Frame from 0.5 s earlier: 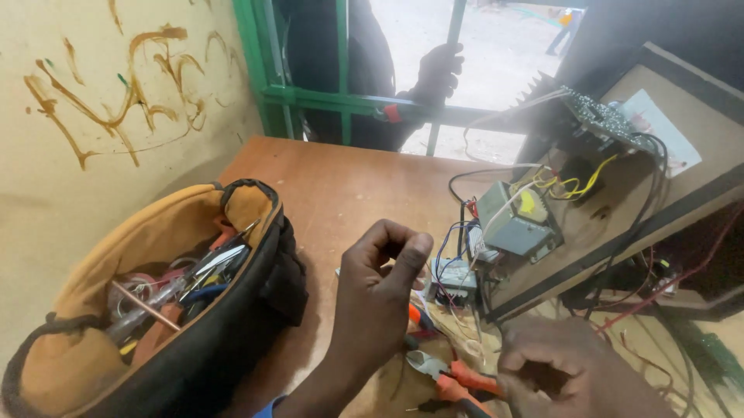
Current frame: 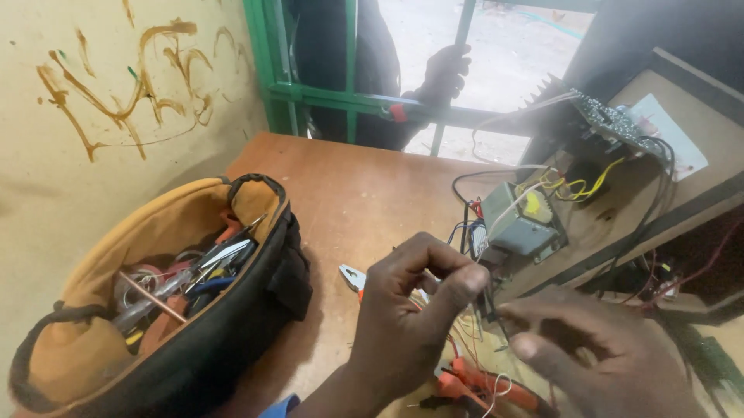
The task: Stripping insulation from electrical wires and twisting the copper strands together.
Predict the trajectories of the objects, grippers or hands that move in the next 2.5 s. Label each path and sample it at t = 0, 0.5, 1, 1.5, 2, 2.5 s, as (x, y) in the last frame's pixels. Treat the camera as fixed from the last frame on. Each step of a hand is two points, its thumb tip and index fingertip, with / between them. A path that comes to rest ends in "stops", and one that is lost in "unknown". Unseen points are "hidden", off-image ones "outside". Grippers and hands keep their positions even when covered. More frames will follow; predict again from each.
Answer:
thin copper-coloured wire: (479, 337) (488, 343) (524, 317) (695, 292) (647, 286) (532, 301)
left hand: (476, 272)/(470, 287) (494, 291)/(499, 274) (534, 336)/(548, 349) (410, 244)/(388, 262) (406, 268)/(421, 232) (496, 273)/(504, 274)
right hand: (518, 338)/(506, 315) (491, 344)/(475, 339) (582, 293)/(562, 292) outside (681, 279)/(652, 296) (557, 307)/(529, 326)

